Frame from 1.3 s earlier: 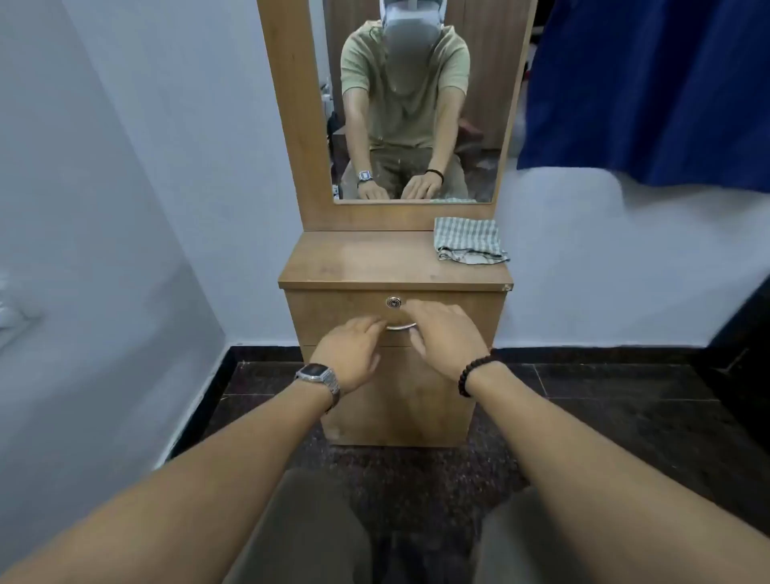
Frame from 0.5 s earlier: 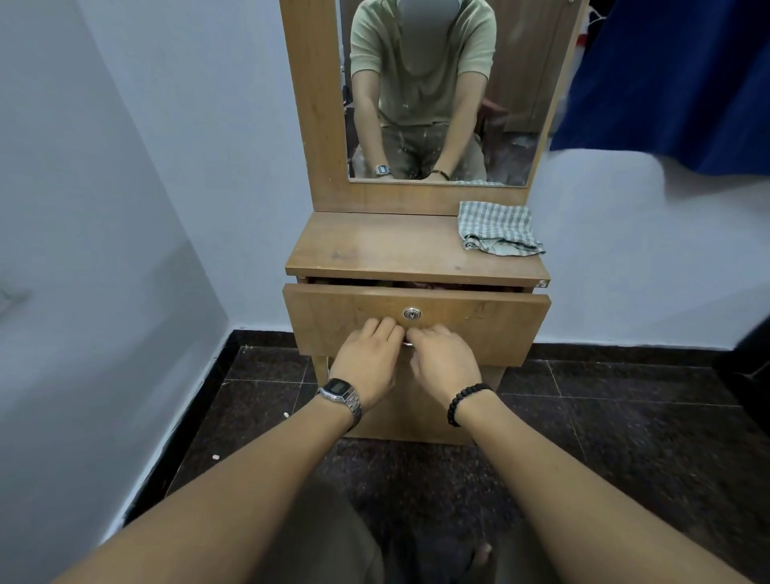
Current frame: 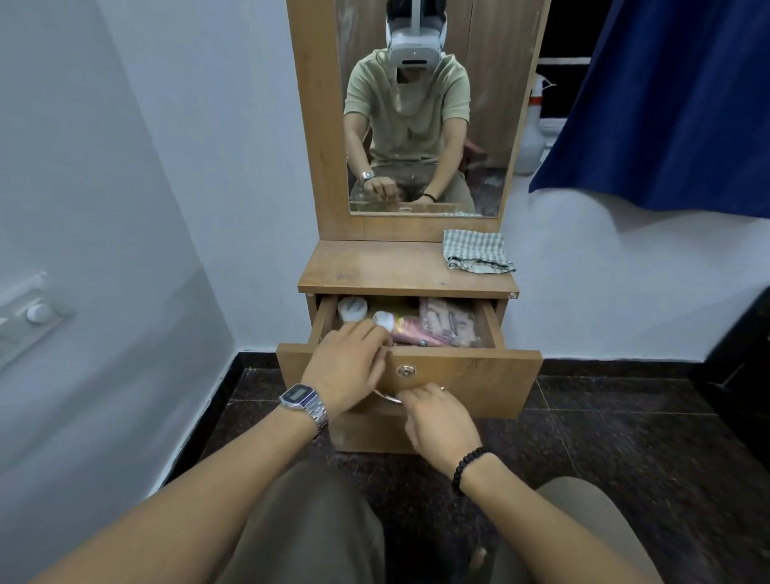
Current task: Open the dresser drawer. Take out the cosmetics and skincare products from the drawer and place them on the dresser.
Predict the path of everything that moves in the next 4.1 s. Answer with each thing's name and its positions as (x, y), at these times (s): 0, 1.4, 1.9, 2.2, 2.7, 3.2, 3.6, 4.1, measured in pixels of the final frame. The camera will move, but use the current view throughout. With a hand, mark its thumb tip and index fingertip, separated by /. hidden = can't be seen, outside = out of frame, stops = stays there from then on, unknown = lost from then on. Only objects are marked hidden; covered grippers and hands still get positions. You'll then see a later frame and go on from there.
wooden dresser drawer: (407, 371) (406, 432) stops
clear plastic case: (449, 321) (449, 321) (449, 321) (449, 321) (465, 367) (417, 324) (368, 309) (378, 316)
left hand: (381, 353)/(386, 348) (377, 405)/(372, 413) (383, 406)/(375, 418) (399, 387)/(389, 395) (447, 350)/(429, 348) (404, 305)/(383, 299) (342, 300)/(335, 290) (362, 337)/(348, 292)
right hand: (417, 440)/(405, 422) (414, 408)/(435, 433) (422, 391)/(436, 421) (431, 379)/(437, 404) (431, 380)/(436, 402) (427, 379)/(432, 383) (396, 343)/(413, 305) (407, 342)/(410, 312)

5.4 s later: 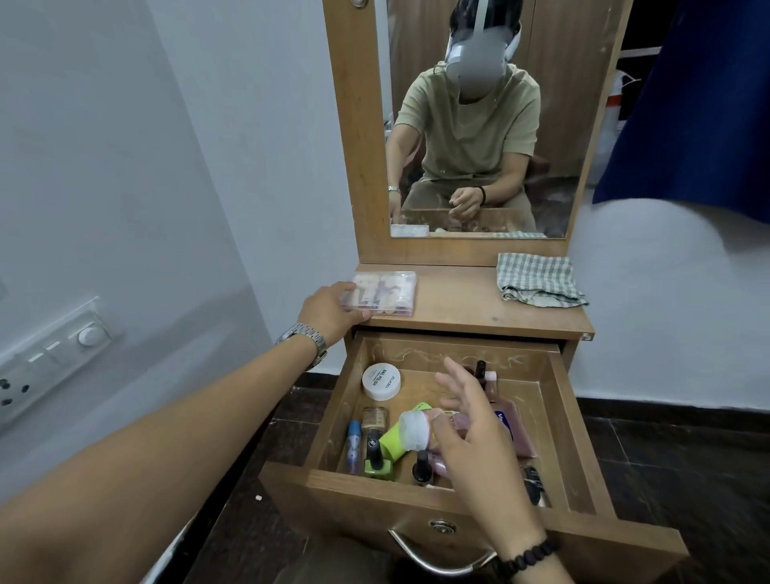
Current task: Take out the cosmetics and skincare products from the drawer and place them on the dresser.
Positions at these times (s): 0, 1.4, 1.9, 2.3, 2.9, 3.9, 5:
clear plastic case: (381, 293) (387, 275) stops
pink lotion tube: (463, 427) (463, 427) (469, 437) (468, 428) (431, 290) (414, 264) (410, 261)
left hand: (371, 310)/(354, 285) (373, 289)/(355, 268) (456, 436)/(470, 399) (469, 445)/(470, 397) (423, 314)/(415, 270) (387, 267)/(399, 240) (393, 286)/(423, 252)
right hand: (432, 407)/(444, 353) (414, 412)/(435, 352) (501, 382)/(509, 363) (503, 381)/(512, 360) (506, 389)/(506, 368) (447, 400)/(438, 380) (435, 407)/(420, 396)

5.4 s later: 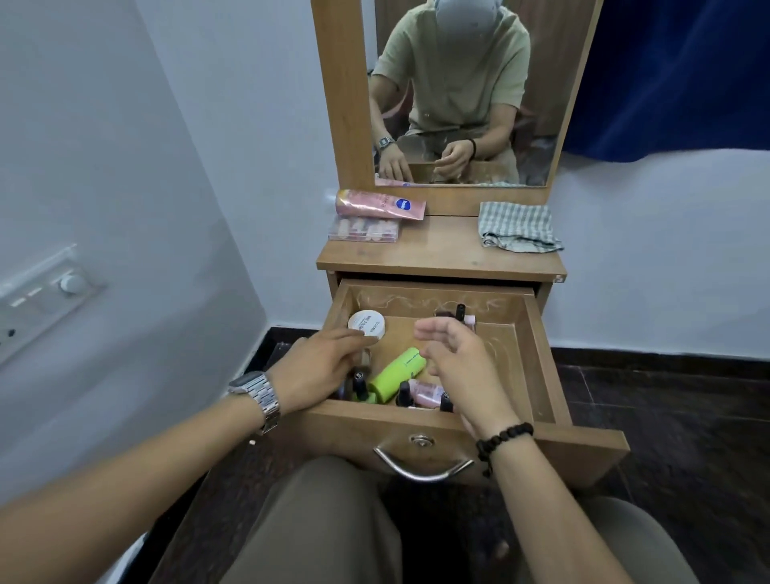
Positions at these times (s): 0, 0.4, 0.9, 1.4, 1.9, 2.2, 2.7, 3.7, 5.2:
lime green bottle: (398, 373) (398, 373) (388, 379) (396, 326) (381, 265) (349, 221) (330, 222) stops
small pink bottle: (427, 394) (427, 394) (427, 394) (427, 394) (427, 394) (427, 394) (427, 394) (427, 394) (413, 314)
left hand: (352, 351)/(376, 333) (341, 346)/(364, 330) (337, 355)/(365, 338) (338, 349)/(360, 333) (345, 347)/(361, 334) (345, 347)/(361, 335) (344, 347)/(362, 342) (341, 353)/(363, 350) (343, 350)/(360, 363)
right hand: (434, 345)/(416, 327) (418, 355)/(396, 337) (405, 383)/(385, 363) (391, 336)/(400, 313) (369, 263)/(386, 249) (341, 222)/(354, 197) (324, 224)/(339, 199) (469, 310)/(459, 304) (434, 337)/(424, 304)

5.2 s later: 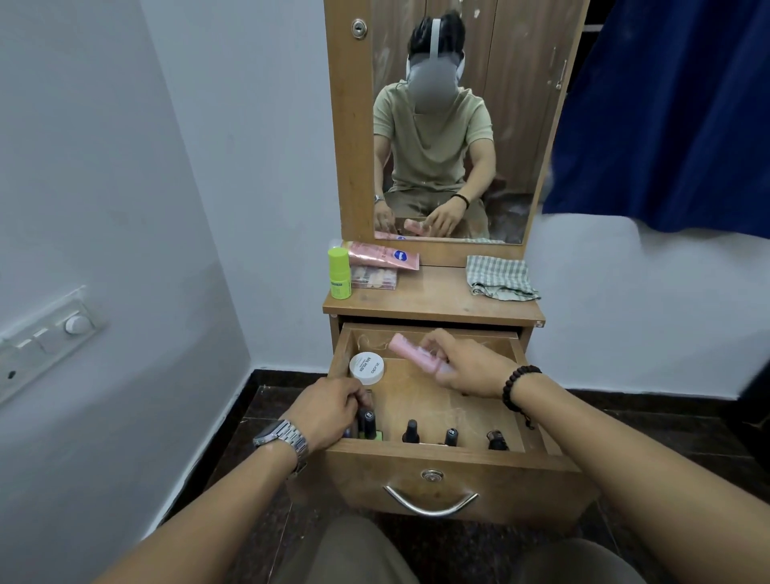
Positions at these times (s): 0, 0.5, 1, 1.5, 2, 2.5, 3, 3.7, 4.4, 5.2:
small pink bottle: (419, 356) (428, 301) (410, 286) stops
green nail polish bottle: (371, 427) (371, 427) (371, 427) (371, 427) (371, 427) (371, 427) (371, 427) (371, 431) (373, 409) (420, 272)
dark nail polish with white-blue label: (410, 434) (410, 434) (410, 434) (410, 434) (410, 434) (410, 434) (410, 434) (412, 432) (412, 398) (443, 374)
left hand: (354, 390)/(368, 402) (353, 394)/(369, 405) (356, 394)/(370, 401) (359, 394)/(372, 399) (357, 395)/(372, 400) (357, 397)/(370, 402) (376, 392)/(377, 398) (386, 430)/(375, 414) (373, 396)/(370, 387) (428, 246)/(428, 240)
right hand: (436, 377)/(425, 347) (443, 309)/(444, 304) (413, 296)/(410, 284) (403, 274)/(405, 284) (411, 286)/(409, 276) (423, 305)/(410, 297) (412, 376)/(397, 369) (421, 435)/(403, 433) (417, 388)/(409, 388) (452, 367)/(443, 361)

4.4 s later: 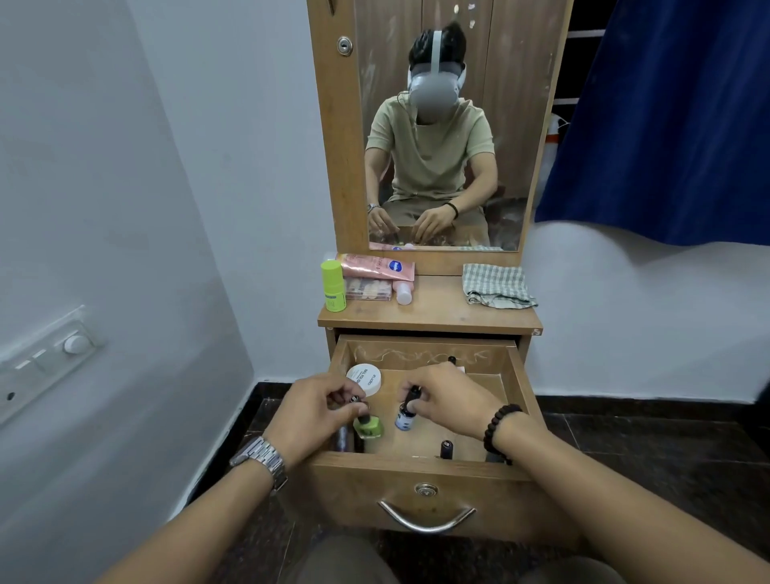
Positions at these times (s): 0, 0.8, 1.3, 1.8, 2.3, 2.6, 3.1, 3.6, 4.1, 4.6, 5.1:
green nail polish bottle: (367, 424) (415, 282) (438, 264) (430, 268) stops
dark nail polish with white-blue label: (407, 412) (437, 386) (438, 380) (431, 377) (434, 382) (441, 377) (436, 385) (434, 339) (450, 274) stops
left hand: (366, 411)/(363, 401) (419, 256)/(419, 251) (441, 242)/(436, 241) (438, 243)/(432, 242) (438, 247)/(432, 241) (456, 256)/(458, 250) (439, 384)/(453, 350) (433, 340)/(433, 325) (447, 268)/(450, 259) (450, 261)/(455, 257) (452, 248)/(463, 249)
right hand: (411, 401)/(403, 402) (445, 379)/(437, 373) (445, 372)/(438, 366) (435, 366)/(428, 358) (434, 368)/(428, 352) (442, 366)/(438, 337) (438, 371)/(448, 343) (455, 341)/(460, 326) (464, 343)/(467, 330) (457, 354)/(456, 344) (458, 355)/(454, 347)

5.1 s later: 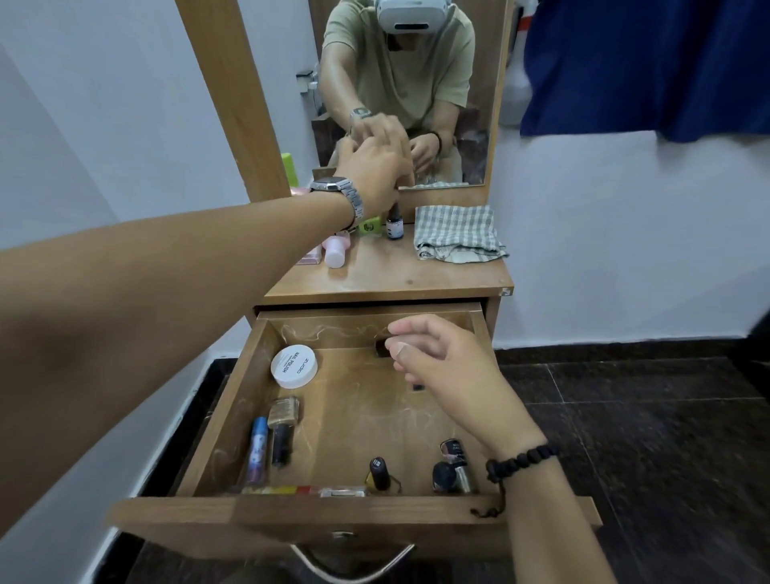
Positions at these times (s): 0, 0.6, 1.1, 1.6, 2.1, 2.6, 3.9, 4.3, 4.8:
yellow nail polish bottle: (380, 479) (380, 479) (379, 469) (372, 368) (366, 227) (369, 230) (357, 234) stops
left hand: (393, 185)/(409, 186) (307, 347)/(340, 359) (322, 399)/(358, 400) (381, 380)/(367, 363) (369, 220)/(366, 203) (371, 212)/(367, 195) (221, 432)/(254, 414) (226, 427)/(250, 422) (227, 424)/(251, 424)
right hand: (390, 341)/(386, 328) (380, 463)/(341, 459) (372, 468)/(361, 464) (382, 366)/(365, 346) (406, 340)/(395, 310) (408, 334)/(400, 308) (286, 447)/(278, 412) (277, 457)/(271, 420) (295, 431)/(303, 440)

